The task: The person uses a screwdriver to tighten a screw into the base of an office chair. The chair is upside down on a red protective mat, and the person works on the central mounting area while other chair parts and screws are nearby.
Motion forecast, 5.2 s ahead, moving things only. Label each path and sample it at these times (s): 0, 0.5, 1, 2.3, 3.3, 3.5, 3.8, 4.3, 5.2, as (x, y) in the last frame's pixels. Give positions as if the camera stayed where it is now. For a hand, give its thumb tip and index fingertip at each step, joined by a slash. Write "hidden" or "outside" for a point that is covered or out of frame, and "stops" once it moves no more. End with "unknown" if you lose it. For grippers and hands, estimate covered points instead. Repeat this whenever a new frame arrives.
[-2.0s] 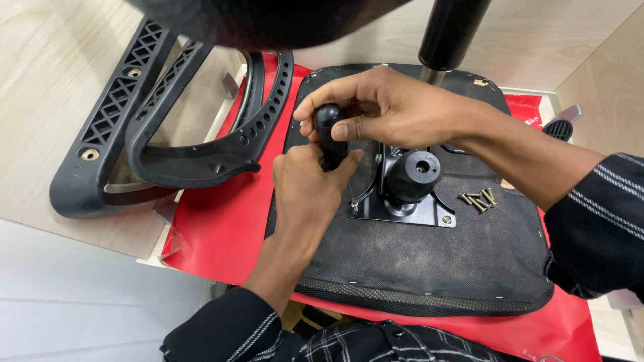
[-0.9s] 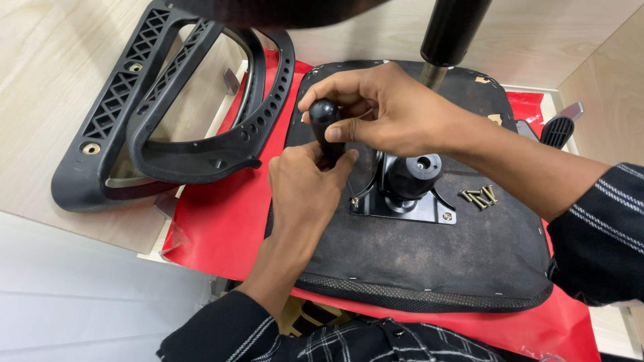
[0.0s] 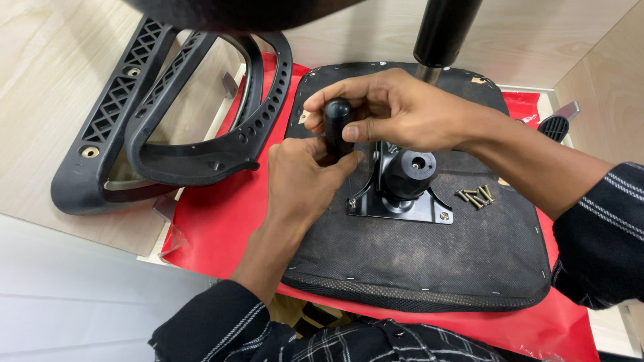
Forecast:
left hand: (354, 156)/(341, 162) (356, 143)/(347, 139) (358, 147)/(342, 147) (348, 152)/(338, 146) (350, 146)/(333, 156) (350, 145)/(338, 156) (352, 143)/(338, 159) (349, 142)/(340, 153) (349, 159)/(340, 166)
right hand: (345, 137)/(307, 112) (330, 138)/(320, 105) (332, 134)/(308, 107) (323, 138)/(318, 104) (315, 137)/(311, 106) (325, 131)/(303, 101) (332, 134)/(299, 110) (323, 136)/(305, 105) (332, 138)/(299, 119)

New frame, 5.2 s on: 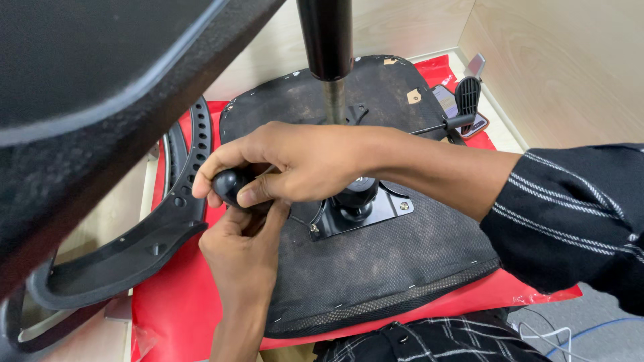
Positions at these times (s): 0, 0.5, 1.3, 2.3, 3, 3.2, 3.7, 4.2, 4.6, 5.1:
left hand: (282, 204)/(277, 211) (321, 229)/(315, 230) (319, 228)/(312, 228) (317, 230)/(310, 220) (269, 217)/(248, 191) (266, 207)/(218, 170) (260, 199)/(230, 177) (255, 197)/(225, 169) (258, 194)/(218, 173) (261, 194)/(222, 173)
right hand: (244, 205)/(203, 198) (239, 224)/(199, 214) (243, 215)/(208, 198) (235, 220)/(194, 209) (236, 210)/(195, 199) (239, 206)/(195, 193) (238, 205)/(197, 193) (223, 208)/(190, 179) (230, 206)/(197, 189) (239, 203)/(199, 184)

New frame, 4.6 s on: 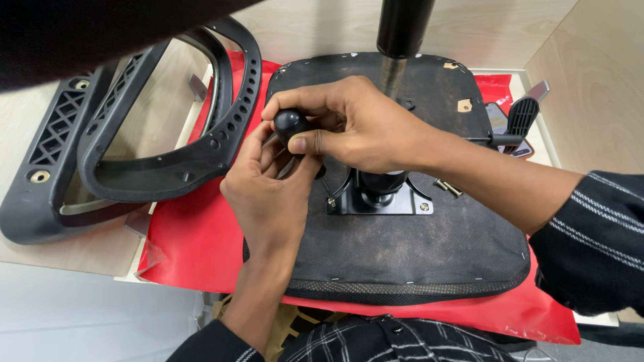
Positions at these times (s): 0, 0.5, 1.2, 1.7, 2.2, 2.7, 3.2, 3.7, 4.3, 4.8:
left hand: (316, 142)/(282, 114) (319, 143)/(286, 115) (308, 145)/(282, 121) (316, 146)/(297, 149) (319, 148)/(297, 150) (321, 143)/(302, 138) (322, 148)/(313, 147) (324, 153)/(316, 142) (323, 150)/(312, 147) (327, 160)/(322, 152)
right hand: (291, 144)/(265, 120) (299, 144)/(268, 115) (289, 152)/(265, 120) (294, 151)/(286, 115) (302, 147)/(258, 117) (298, 146)/(273, 115) (304, 151)/(276, 120) (309, 149)/(274, 129) (302, 147)/(280, 117) (312, 155)/(276, 116)

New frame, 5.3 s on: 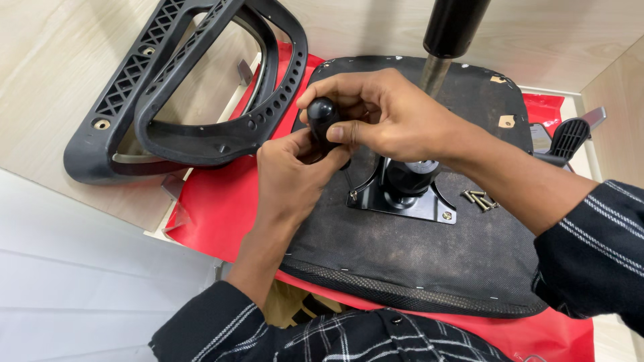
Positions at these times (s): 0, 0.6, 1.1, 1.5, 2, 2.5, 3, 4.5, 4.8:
left hand: (347, 146)/(344, 142) (343, 138)/(327, 147) (353, 145)/(340, 143) (349, 138)/(335, 138) (356, 142)/(342, 144) (353, 143)/(343, 149) (352, 143)/(341, 151) (352, 144)/(344, 141) (353, 134)/(344, 129)
right hand: (333, 137)/(306, 108) (311, 142)/(313, 99) (330, 137)/(291, 99) (321, 137)/(311, 101) (327, 140)/(289, 99) (325, 138)/(306, 110) (324, 142)/(313, 102) (337, 125)/(303, 98) (330, 124)/(311, 95)

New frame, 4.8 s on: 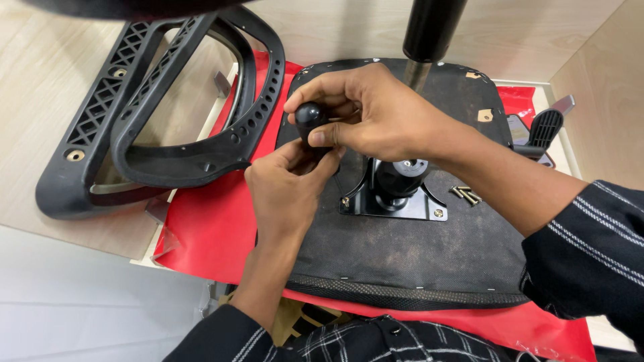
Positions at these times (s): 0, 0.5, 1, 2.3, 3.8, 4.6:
black-handled screwdriver: (320, 142) (320, 144) (320, 142) (316, 142) (324, 140) (333, 132)
left hand: (338, 147)/(328, 143) (336, 148)/(328, 149) (339, 147)/(330, 150) (336, 144)/(323, 148) (344, 148)/(326, 135) (347, 147)/(345, 136)
right hand: (314, 140)/(291, 112) (314, 141)/(289, 108) (309, 141)/(287, 115) (302, 145)/(290, 117) (318, 139)/(300, 110) (334, 125)/(303, 97)

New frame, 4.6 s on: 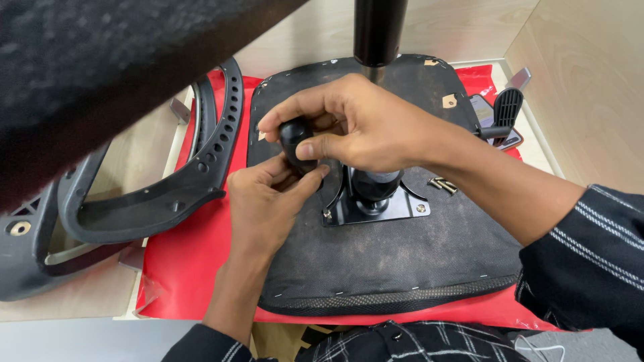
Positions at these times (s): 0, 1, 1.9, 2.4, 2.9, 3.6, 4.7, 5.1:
black-handled screwdriver: (304, 158) (291, 160) (303, 168) (310, 158) (306, 160) (309, 163) (309, 173) (308, 170)
left hand: (321, 169)/(317, 157) (306, 168)/(298, 172) (325, 176)/(307, 155) (331, 165)/(307, 159) (328, 171)/(303, 167) (329, 184)/(311, 170) (329, 189)/(313, 185) (326, 187)/(312, 177)
right hand: (303, 154)/(265, 128) (274, 167)/(270, 122) (297, 169)/(269, 148) (297, 167)/(288, 124) (306, 156)/(273, 126) (315, 157)/(272, 133) (321, 167)/(276, 155) (309, 166)/(276, 135)

